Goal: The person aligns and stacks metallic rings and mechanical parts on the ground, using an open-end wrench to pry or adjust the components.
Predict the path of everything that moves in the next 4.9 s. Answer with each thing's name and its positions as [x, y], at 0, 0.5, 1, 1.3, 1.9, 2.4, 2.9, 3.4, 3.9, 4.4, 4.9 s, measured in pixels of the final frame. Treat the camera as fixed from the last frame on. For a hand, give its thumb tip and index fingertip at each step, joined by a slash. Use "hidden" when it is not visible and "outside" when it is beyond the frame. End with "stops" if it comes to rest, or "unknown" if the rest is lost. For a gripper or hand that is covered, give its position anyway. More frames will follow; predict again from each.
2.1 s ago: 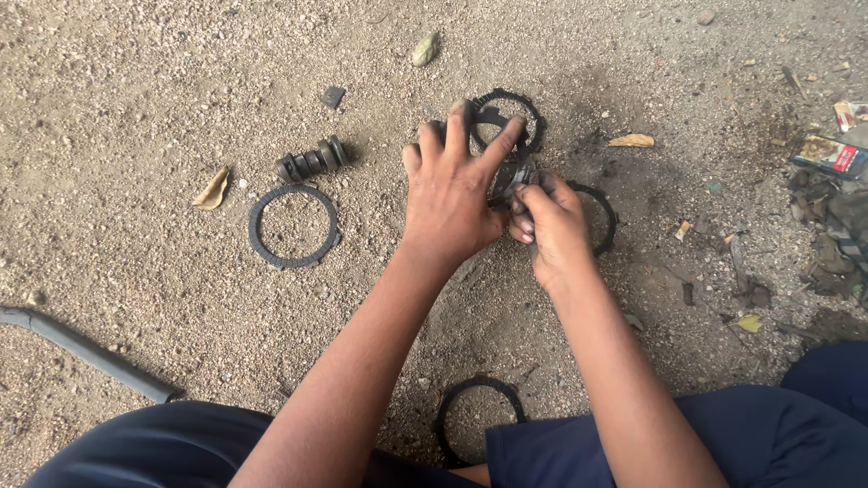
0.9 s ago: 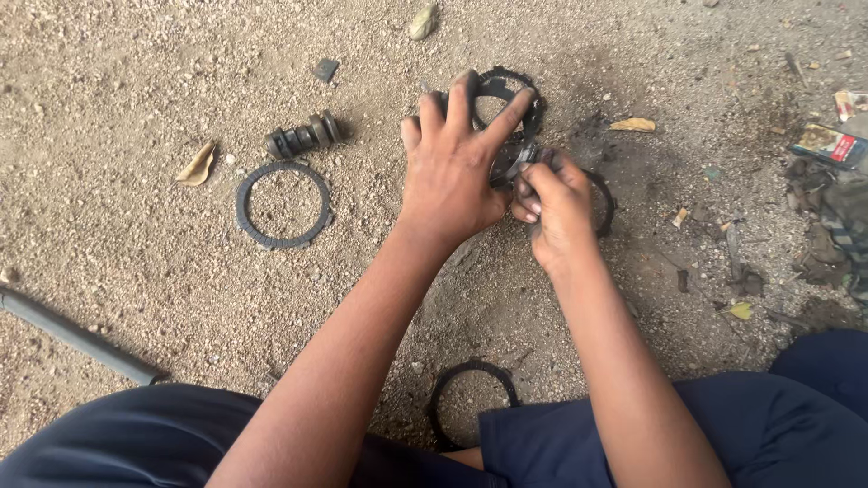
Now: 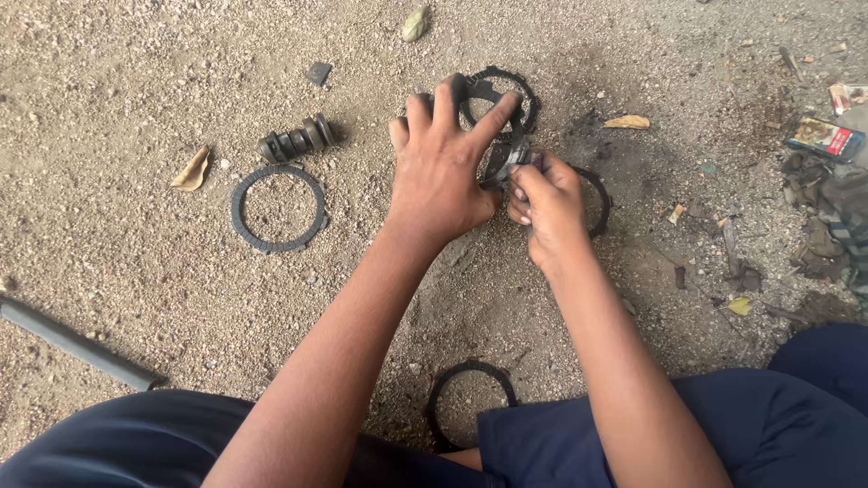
left hand: [484, 192]/[514, 95] [465, 190]/[513, 100] [451, 193]/[522, 117] [447, 188]/[519, 116] [447, 183]/[517, 111] [463, 187]/[523, 115] [451, 185]/[511, 107] [475, 194]/[497, 96] [473, 189]/[504, 96] [486, 189]/[501, 91] [489, 190]/[503, 93]
right hand: [513, 170]/[517, 170] [503, 175]/[502, 164] [497, 183]/[495, 182] [495, 183]/[495, 184] [500, 179]/[498, 169] [496, 180]/[498, 173] [502, 174]/[499, 165] [511, 172]/[515, 178] [509, 169]/[508, 178] [510, 168]/[509, 176] [515, 167]/[512, 174]

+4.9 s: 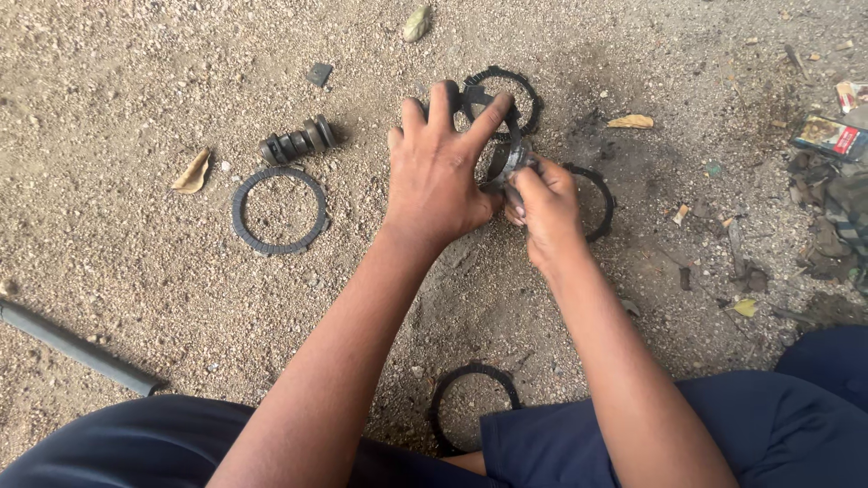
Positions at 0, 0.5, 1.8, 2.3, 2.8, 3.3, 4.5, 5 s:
black ring and metal hub assembly: [484, 140] [485, 140] [483, 139] [484, 139] [487, 140] [484, 141] [493, 137] [456, 190]
left hand: [489, 193]/[504, 95] [487, 196]/[504, 94] [499, 205]/[506, 94] [497, 199]/[508, 94] [490, 200]/[506, 98] [485, 196]/[515, 103] [495, 206]/[515, 92] [453, 240]/[497, 136]
right hand: [516, 169]/[513, 177] [520, 168]/[519, 175] [518, 169]/[512, 177] [520, 170]/[512, 174] [520, 172]/[511, 173] [514, 172]/[510, 174] [527, 165]/[518, 170] [488, 197]/[487, 208]

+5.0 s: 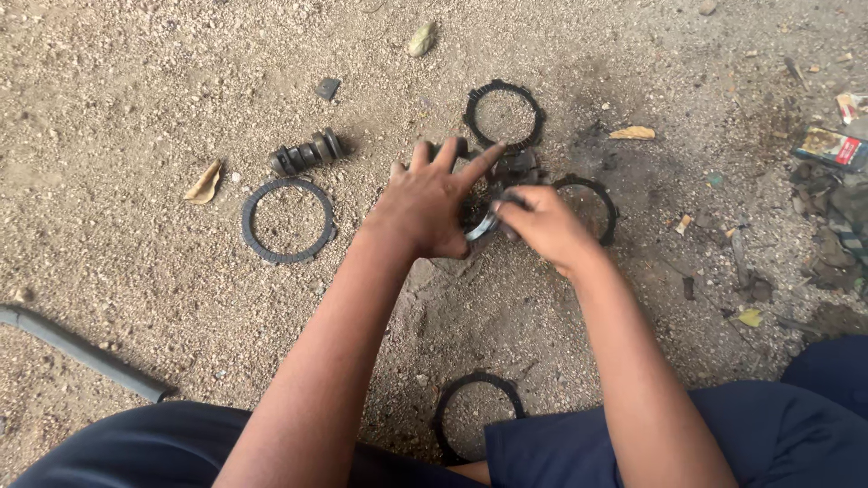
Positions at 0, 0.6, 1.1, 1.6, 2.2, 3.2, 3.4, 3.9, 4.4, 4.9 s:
black ring and metal hub assembly: [464, 198] [453, 201] [450, 204] [447, 206] [450, 199] [466, 205] [473, 201] [459, 214] [460, 208] [455, 201]
silver open-end wrench: [613, 309] [613, 309] [613, 309] [613, 309] [613, 309] [593, 246] [588, 221] [565, 207] [537, 207] [525, 229]
small blue-tipped chisel: [513, 203] [528, 183] [494, 210] [480, 222] [483, 239] [514, 272] stops
left hand: [460, 247]/[504, 146] [442, 254]/[482, 179] [437, 241]/[484, 185] [438, 244]/[479, 190] [457, 238]/[486, 186] [450, 242]/[499, 184] [457, 243]/[492, 184] [452, 274]/[464, 141] [455, 264]/[440, 144] [438, 245]/[470, 151]
right hand: [495, 205]/[494, 216] [514, 195]/[523, 171] [482, 213]/[487, 203] [475, 220]/[479, 208] [479, 243]/[483, 222] [577, 260]/[581, 262] [565, 233]/[569, 237] [552, 225]/[551, 213] [547, 225]/[548, 218] [541, 232]/[544, 234]

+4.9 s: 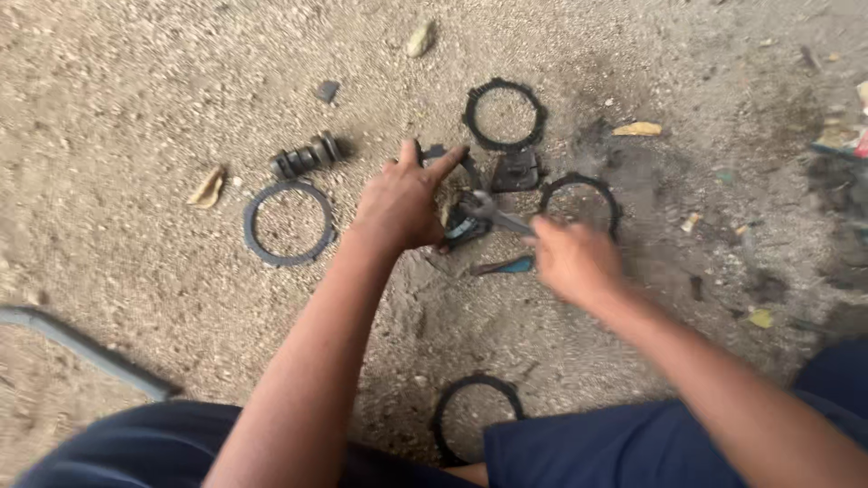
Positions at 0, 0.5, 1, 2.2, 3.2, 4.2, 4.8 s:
silver open-end wrench: [507, 221] [569, 175] [509, 210] [503, 223] [501, 216] [589, 148] [496, 230]
left hand: [436, 241]/[466, 147] [434, 241]/[458, 149] [441, 250]/[462, 151] [441, 253]/[456, 144] [443, 258]/[458, 152] [433, 244]/[464, 147] [435, 235]/[456, 122]
right hand: [542, 228]/[545, 230] [547, 229]/[541, 228] [542, 215]/[542, 220] [539, 231]/[535, 238] [534, 228]/[528, 223] [576, 189]/[574, 192] [535, 237]/[524, 233]

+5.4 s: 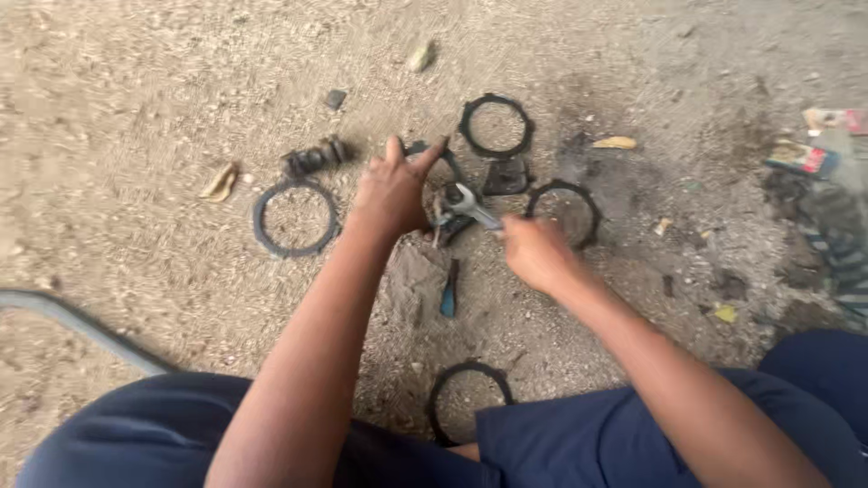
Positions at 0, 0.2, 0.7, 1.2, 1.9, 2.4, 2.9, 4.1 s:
silver open-end wrench: [484, 217] [579, 139] [490, 211] [528, 195] [490, 236] [545, 152] [507, 193] [521, 193]
left hand: [431, 238]/[448, 136] [429, 237]/[442, 134] [426, 245]/[443, 141] [431, 240]/[443, 136] [439, 254]/[444, 149] [432, 250]/[437, 140] stops
right hand: [509, 212]/[507, 216] [547, 197]/[545, 200] [524, 212]/[515, 210] [516, 206]/[511, 194] [508, 227]/[506, 212] [543, 179]/[545, 182] [508, 215]/[518, 220] [523, 211]/[515, 213]

